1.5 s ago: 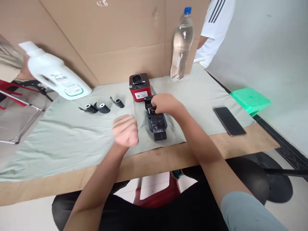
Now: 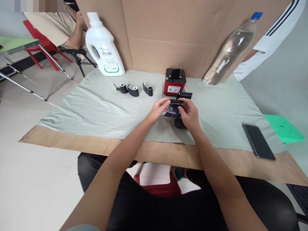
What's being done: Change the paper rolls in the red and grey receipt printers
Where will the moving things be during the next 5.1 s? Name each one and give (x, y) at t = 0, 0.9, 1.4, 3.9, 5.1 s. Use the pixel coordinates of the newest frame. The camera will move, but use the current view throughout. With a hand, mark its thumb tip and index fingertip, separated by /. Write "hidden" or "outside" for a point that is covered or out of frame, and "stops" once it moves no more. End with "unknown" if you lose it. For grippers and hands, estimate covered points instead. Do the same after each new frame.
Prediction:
black paper roll: (176, 103) (177, 111) (178, 111) (140, 98) (140, 98)
black paper roll: (134, 91) (134, 91) (134, 91) (138, 80) (182, 107)
left hand: (171, 101)/(173, 99) (181, 121)/(184, 103) (182, 123)/(181, 101) unknown
right hand: (178, 106)/(178, 100) (181, 112)/(181, 99) (185, 109)/(183, 102) (137, 81)/(140, 79) (188, 107)/(186, 105)

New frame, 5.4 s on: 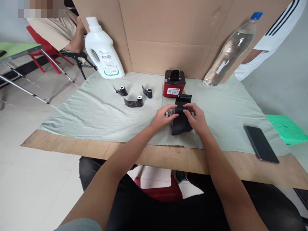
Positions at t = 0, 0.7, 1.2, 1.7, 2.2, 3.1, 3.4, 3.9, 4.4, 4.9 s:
grey receipt printer: (183, 121) (183, 121) (183, 121) (183, 121) (183, 121) (184, 120) (184, 119) (183, 114) (183, 113) (184, 116)
black paper roll: (179, 111) (178, 110) (183, 119) (183, 119) (183, 116) (185, 109) (184, 109) (184, 112) stops
left hand: (178, 114)/(177, 106) (177, 114)/(176, 103) (183, 128)/(184, 112) (180, 127)/(185, 114) (179, 128)/(186, 106) (184, 134)/(184, 122) (183, 129)/(185, 127) (189, 127)/(191, 127) stops
right hand: (184, 110)/(183, 107) (184, 111)/(185, 104) (187, 115)/(185, 108) (190, 114)/(188, 108) (189, 112)/(185, 111) (189, 112)/(186, 109) (188, 112)/(185, 108) (186, 113)/(183, 110) (186, 98)/(184, 97) (185, 109)/(182, 112)

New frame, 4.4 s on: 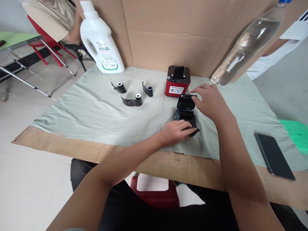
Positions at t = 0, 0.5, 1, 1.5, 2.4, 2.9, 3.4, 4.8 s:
grey receipt printer: (186, 116) (188, 119) (189, 119) (188, 120) (187, 124) (189, 116) hidden (209, 96)
red receipt printer: (178, 81) (178, 81) (178, 81) (178, 81) (178, 81) (178, 81) (178, 81) (176, 103)
left hand: (189, 132)/(195, 130) (190, 133)/(194, 132) (190, 133)/(194, 132) (191, 135)/(196, 131) (173, 108)/(176, 101) (173, 112)/(173, 104) (174, 114)/(175, 108) (160, 113)/(162, 100)
right hand: (190, 99)/(188, 98) (188, 112)/(185, 114) (191, 103)/(185, 104) (193, 117)/(189, 119) (198, 118)/(196, 116) (183, 124)/(207, 109) unknown

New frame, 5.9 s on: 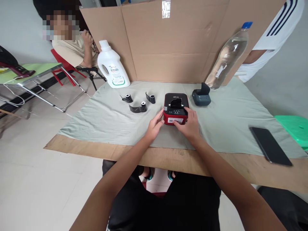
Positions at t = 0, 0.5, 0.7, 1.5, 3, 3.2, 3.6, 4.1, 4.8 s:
black paper roll: hidden hidden hidden (176, 104) (120, 100) (120, 100) (112, 99) (117, 99) (126, 103)
left hand: (165, 120)/(166, 108) (167, 119)/(166, 107) (168, 118)/(167, 106) (165, 114)/(165, 105) (124, 96)/(123, 96) (119, 96)/(117, 95) (114, 94)/(113, 97) (118, 97)/(115, 99) (130, 108)/(125, 104)
right hand: (174, 121)/(183, 108) (174, 121)/(183, 108) (173, 121)/(183, 108) (175, 119)/(183, 108) (184, 114)/(183, 107) stops

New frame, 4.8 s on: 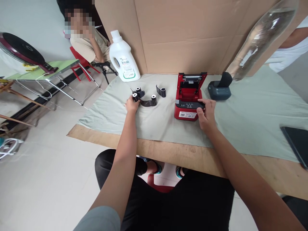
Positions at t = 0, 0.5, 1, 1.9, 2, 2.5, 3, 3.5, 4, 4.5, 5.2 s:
red receipt printer: (189, 103) (188, 103) (189, 103) (192, 108) (192, 108) (192, 102) stops
black paper roll: (153, 100) (153, 100) (154, 109) (177, 94) (184, 89) (188, 95) (188, 100) (190, 101) hidden hidden hidden
left hand: (140, 102)/(135, 98) (151, 103)/(152, 99) (151, 112)/(154, 104) (176, 101)/(176, 95) (177, 106)/(178, 94) (183, 113)/(187, 105) (181, 110)/(185, 105) (184, 113)/(185, 105) (182, 110)/(182, 103) (184, 110)/(184, 100) (184, 107)/(187, 95)
right hand: (198, 108)/(197, 101) (198, 108)/(197, 101) (198, 108)/(197, 101) (182, 96)/(177, 96) (188, 93)/(183, 93) (191, 96)/(188, 95) (191, 98)/(189, 99) (203, 71)/(198, 76) (193, 78)/(197, 92) (192, 79)/(193, 90) (195, 75)/(194, 87)

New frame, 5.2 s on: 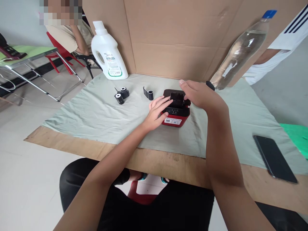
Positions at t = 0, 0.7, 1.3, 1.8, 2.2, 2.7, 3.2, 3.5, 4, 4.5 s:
grey receipt printer: (204, 95) (204, 95) (204, 95) (204, 95) (204, 94) (182, 139) (181, 166) (184, 165) (184, 160) (184, 161)
red receipt printer: (176, 109) (174, 109) (176, 105) (177, 91) stops
left hand: (169, 112)/(173, 101) (166, 110)/(168, 96) (174, 113)/(166, 93) (176, 96)/(168, 82) (168, 112)/(163, 99) (170, 122)/(174, 119) (164, 131)/(170, 128) (164, 133)/(170, 129) (165, 131)/(172, 122) (165, 132)/(171, 120)
right hand: (181, 81)/(180, 93) (175, 87)/(183, 100) (175, 117)/(182, 103) (179, 99)/(185, 89) (195, 103)/(214, 95) (172, 129)/(193, 120) (169, 130)/(189, 124) stops

